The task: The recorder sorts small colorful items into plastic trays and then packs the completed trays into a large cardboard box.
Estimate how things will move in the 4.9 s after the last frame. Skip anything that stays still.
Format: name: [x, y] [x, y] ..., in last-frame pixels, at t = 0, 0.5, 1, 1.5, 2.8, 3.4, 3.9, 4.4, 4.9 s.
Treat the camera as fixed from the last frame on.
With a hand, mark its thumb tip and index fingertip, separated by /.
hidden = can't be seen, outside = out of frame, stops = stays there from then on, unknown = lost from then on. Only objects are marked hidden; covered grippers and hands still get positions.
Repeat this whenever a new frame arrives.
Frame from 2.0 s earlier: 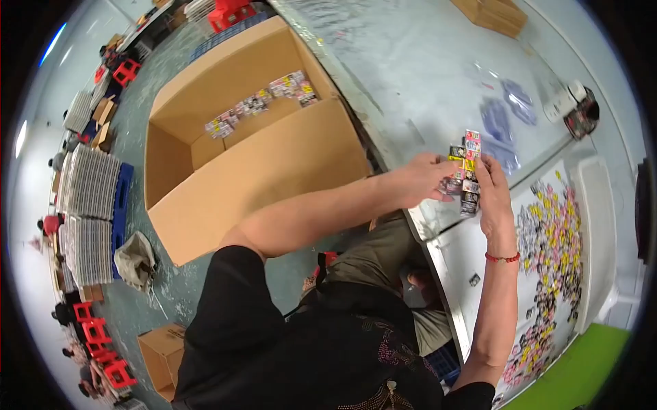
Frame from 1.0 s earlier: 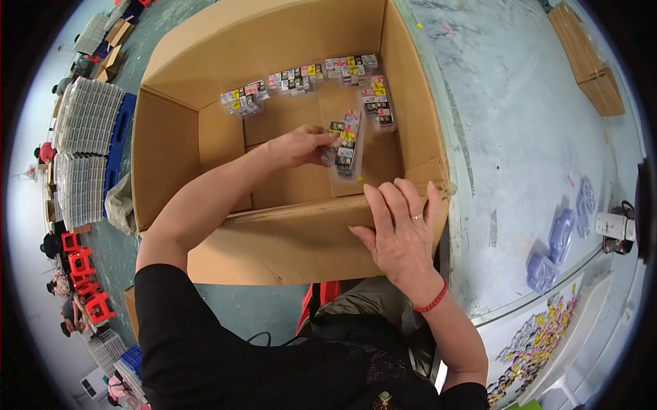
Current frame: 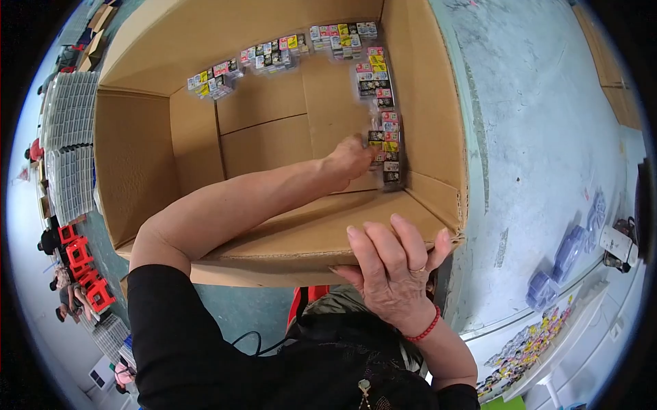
stack of filled plastic trays: [386, 150] [384, 146] [378, 124] hidden hidden hidden hidden hidden hidden
stack of empty bluish trays: [542, 291] [542, 291] [542, 291] [542, 291] [542, 266] [544, 261] [545, 261] [541, 258] [544, 277]
left hand: [379, 148]/[367, 148] [382, 146]/[373, 150] [370, 129]/[350, 128] [512, 193]/[521, 170] [532, 285]/[536, 275] [535, 280]/[539, 273] [533, 283]/[536, 273] [536, 277]/[535, 274] [554, 312]/[558, 303]
right hand: [335, 268]/[352, 231] [335, 256]/[350, 220] [384, 308]/[412, 294] [401, 354]/[422, 349] [438, 361]/[441, 359] [438, 360]/[442, 357] [439, 360]/[443, 357] [435, 362]/[439, 361] [437, 365]/[443, 367]

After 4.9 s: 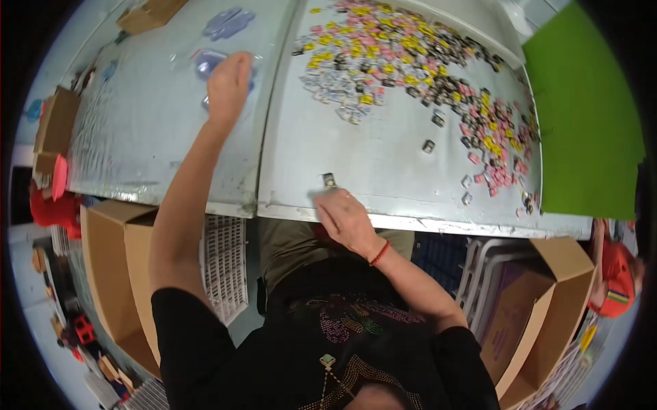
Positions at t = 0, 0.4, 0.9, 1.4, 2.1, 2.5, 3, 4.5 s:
clear plastic tray: [224, 66] [380, 177] [373, 171] stops
small black eraser: [330, 180] [330, 180] [323, 175] [417, 143] [417, 135] [358, 159] [356, 151] [349, 156]
small black eraser: [428, 147] [428, 147] [428, 147] [428, 147] [423, 139] [366, 159] [364, 150] [360, 157]
small blue and white eraser: [466, 199] [466, 199] [467, 195] [466, 200] [438, 172] [380, 169] [371, 157] hidden
left hand: [250, 62]/[250, 59] [372, 201]/[380, 187] [320, 182]/[322, 165] [413, 154]/[419, 141] [418, 147]/[421, 139] [359, 169]/[361, 159] [359, 160]/[359, 150] [449, 165]/[462, 159]
right hand: [323, 207]/[319, 200] [424, 188]/[428, 178] [447, 209]/[462, 195] [460, 209]/[464, 197] [436, 177]/[439, 166] [380, 177]/[383, 165] [375, 168]/[377, 156] [475, 185]/[482, 179]

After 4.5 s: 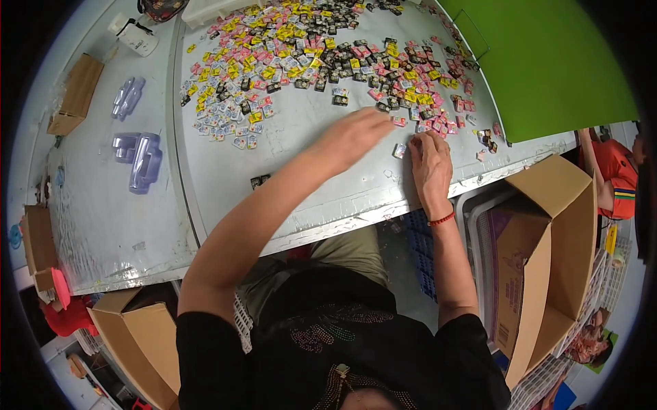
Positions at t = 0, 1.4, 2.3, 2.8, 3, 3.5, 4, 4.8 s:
small pink eraser: [399, 121] [286, 199] [288, 178] [280, 181] [271, 179] stops
small pink eraser: [417, 140] [284, 179] [290, 178] [282, 175] stops
small yellow eraser: hidden [255, 117] [255, 117] [255, 117] [255, 117] [257, 117] [258, 118] [305, 166]
small blue and white eraser: hidden [267, 110] [267, 110] [267, 110] [267, 110] [288, 119] [309, 129] [314, 166]
left hand: [370, 140]/[383, 127] [297, 201]/[292, 188] [299, 180]/[295, 170] [296, 180]/[292, 170] [268, 154]/[264, 144] [265, 119]/[262, 108] [261, 122]/[258, 110] [303, 175]/[301, 168]
right hand: [415, 144]/[420, 135] [308, 177]/[305, 166] [309, 179]/[307, 167] [314, 187]/[305, 168] [309, 147]/[301, 134] [275, 113]/[271, 104] [314, 132]/[311, 122] [321, 171]/[315, 159]

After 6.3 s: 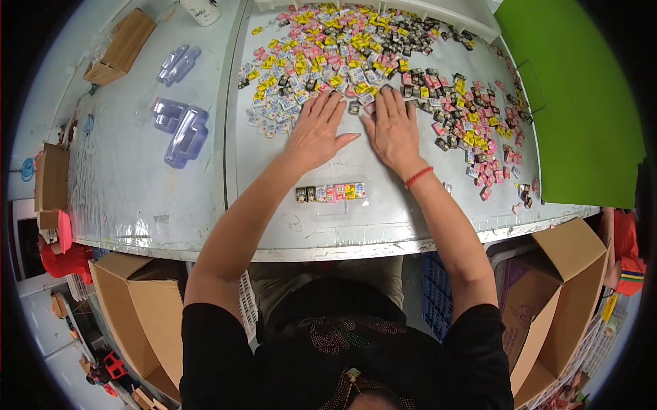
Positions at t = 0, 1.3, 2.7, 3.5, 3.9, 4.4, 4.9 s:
small pink eraser: hidden [364, 142] [365, 162] [372, 161] [373, 157] hidden hidden
small black eraser: hidden [382, 151] [375, 164] [380, 162] [382, 157] [385, 153] [326, 214]
small black eraser: hidden [403, 183] [397, 171] [390, 163] [393, 160] [393, 156] [347, 206]
left hand: [353, 135]/[346, 100] [365, 151]/[370, 135] [366, 171]/[376, 157] [376, 167]/[385, 152] [373, 164]/[384, 147] [378, 157]/[383, 145] [327, 219]/[327, 207]
right hand: [368, 115]/[382, 92] [403, 186]/[406, 170] [399, 179]/[402, 161] [392, 171]/[393, 152] [393, 167]/[395, 148] [395, 162]/[393, 147] [351, 209]/[349, 196]

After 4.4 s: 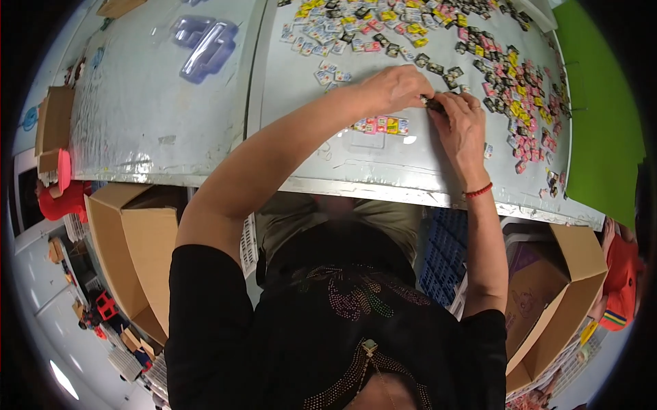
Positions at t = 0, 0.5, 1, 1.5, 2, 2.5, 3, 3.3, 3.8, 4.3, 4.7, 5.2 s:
clear plastic tray: [371, 129] [371, 129] [371, 129] [371, 129] [371, 129] [371, 129] [370, 126] [363, 123] [291, 108] [283, 106] stops
stack of empty bluish trays: [209, 52] [209, 52] [209, 52] [209, 52] [209, 52] [209, 52] [209, 52] [209, 52] [209, 52] [209, 49] [224, 47] [229, 47]
small pink eraser: hidden hidden hidden hidden [361, 132] [313, 122] [270, 116] stops
small black eraser: [426, 100] [358, 149] [365, 141] [371, 134] [371, 136] [326, 125] [280, 117] stops
small black eraser: [435, 105] [381, 144] [375, 139] [381, 135] [382, 136] [336, 126] [290, 118] stops
left hand: [419, 103]/[426, 92] [358, 155]/[361, 141] [359, 149]/[365, 140] [362, 148]/[365, 141] [356, 147]/[359, 139] [363, 165]/[373, 139] [332, 113]/[332, 99] [324, 107]/[326, 95] [260, 102]/[257, 89] [227, 55]/[219, 52] [230, 58]/[226, 57] [228, 57]/[225, 57]
right hand: [436, 112]/[437, 96] [385, 149]/[387, 133] [381, 149]/[383, 137] [383, 150]/[384, 139] [385, 150]/[384, 138] [387, 152]/[386, 138] [388, 145]/[398, 116] [381, 144]/[392, 114] [361, 144]/[367, 114] [363, 145]/[369, 117] [359, 146]/[364, 121] [360, 144]/[365, 122]

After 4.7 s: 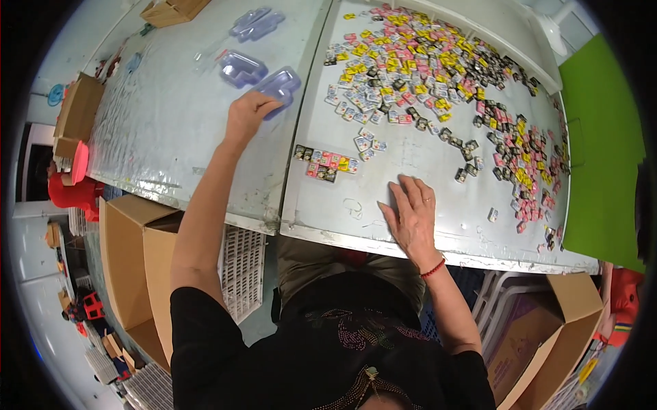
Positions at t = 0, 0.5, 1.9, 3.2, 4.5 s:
clear plastic tray: hidden hidden [259, 59] [420, 213] [420, 213]
stack of empty bluish trays: [275, 91] [279, 93] [289, 93] stops
left hand: [279, 104]/[274, 102] [276, 102]/[273, 101] [274, 75]/[278, 67] [416, 165]/[414, 146] [413, 166]/[412, 140]
right hand: [387, 207]/[395, 186] [388, 206]/[396, 187] [431, 186]/[440, 157] [440, 161]/[445, 150] [447, 174]/[449, 161]

